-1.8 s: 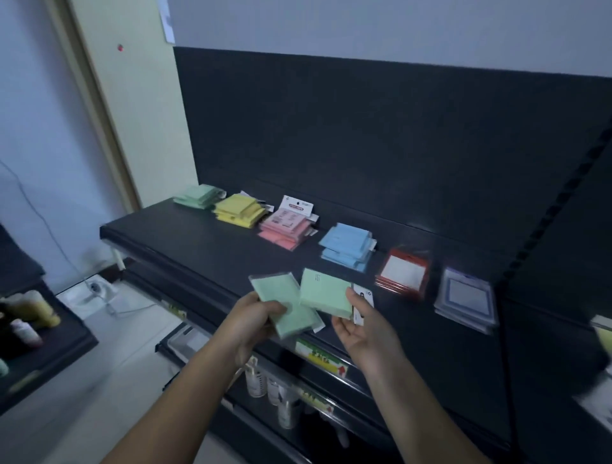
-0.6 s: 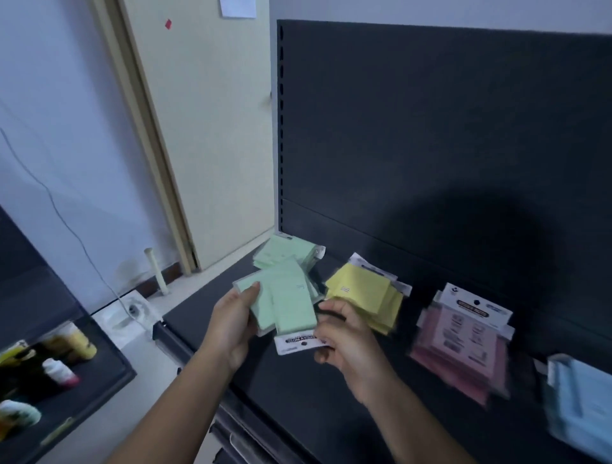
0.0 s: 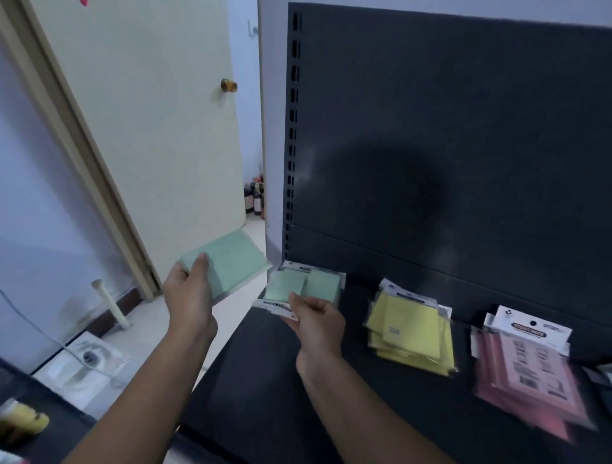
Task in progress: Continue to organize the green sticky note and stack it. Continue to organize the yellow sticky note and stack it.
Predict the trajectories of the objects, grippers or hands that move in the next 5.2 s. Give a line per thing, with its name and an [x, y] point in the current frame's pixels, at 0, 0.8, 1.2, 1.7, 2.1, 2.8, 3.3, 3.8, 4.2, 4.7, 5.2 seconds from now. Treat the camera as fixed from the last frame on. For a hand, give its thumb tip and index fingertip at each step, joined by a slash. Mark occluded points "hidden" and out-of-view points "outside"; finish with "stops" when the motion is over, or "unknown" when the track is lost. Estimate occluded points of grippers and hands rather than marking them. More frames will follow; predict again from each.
wide green sticky note pack: [228, 262] [304, 284] [312, 286] stops
narrow green sticky note pack: [285, 289] [283, 316] stops
left hand: [202, 252]/[207, 255] [283, 268]/[271, 253] [286, 272]/[292, 249] [356, 284]/[360, 270] outside outside outside outside outside outside outside
right hand: [287, 296]/[298, 302] [330, 306]/[339, 283] [320, 320]/[341, 278] [383, 348]/[392, 303] outside unknown

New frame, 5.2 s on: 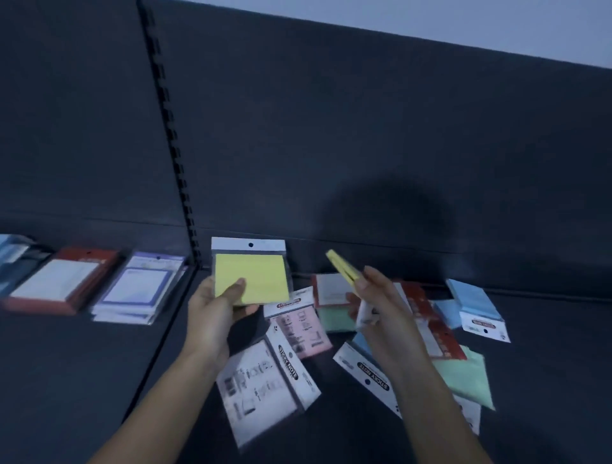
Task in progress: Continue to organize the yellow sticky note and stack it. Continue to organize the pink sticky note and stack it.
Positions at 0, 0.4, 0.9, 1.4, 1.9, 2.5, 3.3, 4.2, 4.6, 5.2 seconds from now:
wide yellow sticky note pack: [251, 276] [146, 336] outside outside outside outside outside stops
narrow yellow sticky note pack: [346, 269] [216, 328] outside outside outside outside outside stops
wide pink sticky note pack: [263, 387] [263, 387] [263, 387] [263, 387] [263, 387] [263, 387] [263, 387] [263, 387] [263, 387] [281, 366]
left hand: [242, 281]/[240, 273] [144, 338]/[142, 333] outside outside outside outside outside outside [230, 441]/[241, 377] [277, 401]/[282, 340]
right hand: [354, 288]/[357, 268] [223, 341]/[225, 312] outside outside outside outside outside outside outside/[268, 459] [312, 350]/[311, 347]

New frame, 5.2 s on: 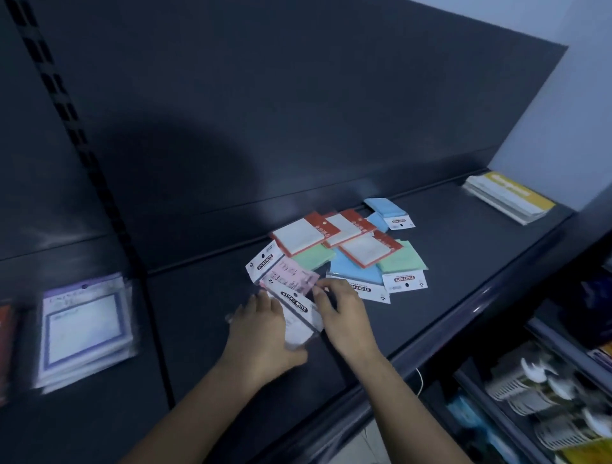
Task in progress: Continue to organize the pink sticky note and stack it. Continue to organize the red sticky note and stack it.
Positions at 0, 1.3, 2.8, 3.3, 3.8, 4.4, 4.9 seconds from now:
wide pink sticky note pack: [290, 318] [281, 257] hidden hidden hidden hidden hidden
red and white sticky note pack: [344, 227] [395, 220] hidden hidden hidden hidden [384, 223]
left hand: [305, 342]/[278, 298] [276, 268]/[295, 260] unknown
right hand: [315, 288]/[310, 288] [339, 235]/[337, 216] unknown

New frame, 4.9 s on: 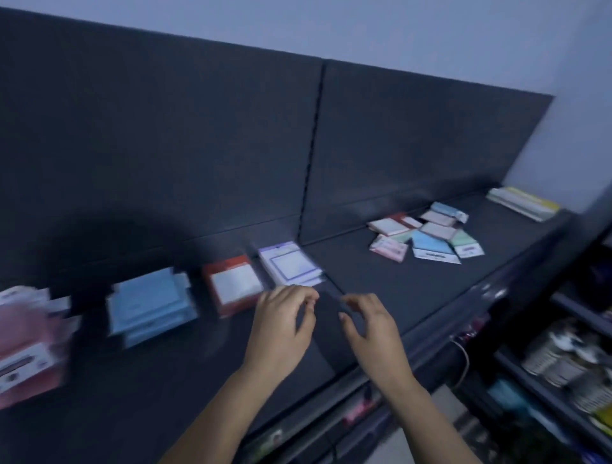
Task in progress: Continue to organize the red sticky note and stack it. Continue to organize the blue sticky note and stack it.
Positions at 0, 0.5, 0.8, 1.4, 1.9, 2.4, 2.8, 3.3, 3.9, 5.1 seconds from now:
red and white sticky note pack: [439, 231] [439, 231] [439, 231] [441, 229] [440, 227] [412, 213] [389, 262] [340, 356] [247, 300] hidden
red and white sticky note pack: [438, 218] [438, 218] [438, 218] [438, 218] [435, 212] [445, 193] [409, 237] [353, 320] [264, 289] [232, 276]
left hand: [308, 305]/[319, 300] [480, 289]/[478, 285] [461, 257]/[455, 254] [451, 233]/[426, 222] [451, 233]/[425, 213] [412, 210]/[407, 212] [386, 269]/[386, 262] [333, 362]/[332, 340] [252, 295]/[248, 287] [246, 284]/[240, 273]
right hand: [340, 313]/[338, 299] [504, 304]/[499, 291] [496, 277]/[492, 267] [462, 225]/[461, 235] [437, 210]/[437, 217] [443, 189]/[442, 192] [405, 227]/[406, 233] [354, 295]/[352, 310] [279, 292]/[265, 277] [261, 272]/[253, 253]

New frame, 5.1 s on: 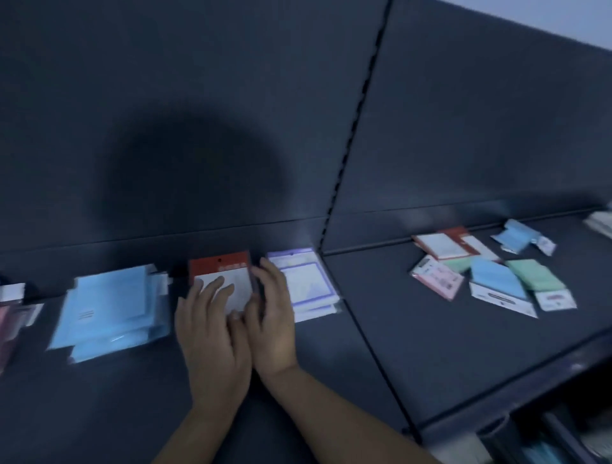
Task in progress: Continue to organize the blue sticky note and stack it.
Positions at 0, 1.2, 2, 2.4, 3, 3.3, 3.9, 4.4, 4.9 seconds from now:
wide blue sticky note pack: [499, 282] [499, 282] [502, 278] [507, 280] [527, 275] [519, 309] outside [329, 410] [167, 374]
narrow blue sticky note pack: [512, 240] [512, 240] [512, 240] [512, 239] [518, 219] [525, 264] [464, 395] [352, 363] [251, 347]
left hand: [230, 313]/[230, 293] [522, 304]/[500, 287] [512, 282]/[476, 257] [510, 286]/[473, 253] [500, 269]/[494, 269] [474, 306]/[470, 303] outside/[392, 455] [277, 418]/[251, 415] [149, 389]/[60, 384]
right hand: [256, 295]/[252, 266] [598, 324]/[590, 313] [544, 261]/[529, 249] [518, 251]/[507, 222] [511, 235]/[514, 213] [523, 263]/[506, 246] [455, 385]/[439, 363] [344, 347]/[337, 336] [244, 335]/[244, 331]

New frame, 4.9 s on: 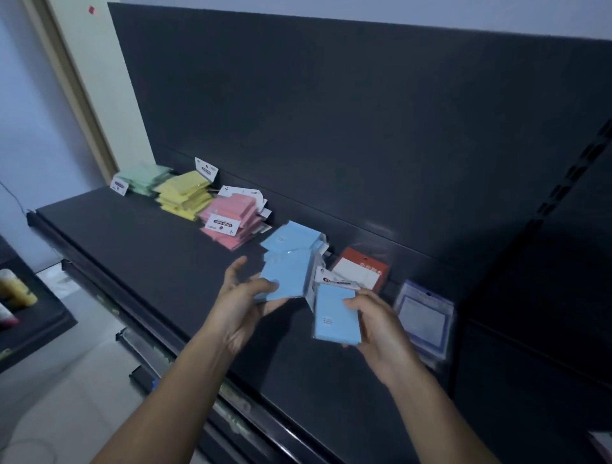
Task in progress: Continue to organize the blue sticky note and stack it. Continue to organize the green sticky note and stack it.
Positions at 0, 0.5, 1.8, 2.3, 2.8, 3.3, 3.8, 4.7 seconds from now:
wide blue sticky note pack: [287, 274] [249, 212] [260, 223] [260, 223] hidden hidden hidden hidden
narrow blue sticky note pack: [338, 310] [289, 246] [290, 229] [293, 234] hidden hidden hidden hidden
left hand: [278, 285]/[254, 254] [269, 237]/[251, 195] [288, 237]/[286, 229] [384, 354]/[385, 351] outside outside outside outside
right hand: [340, 303]/[342, 300] [300, 247]/[299, 239] [314, 240]/[320, 229] [435, 416]/[438, 394] outside outside outside outside

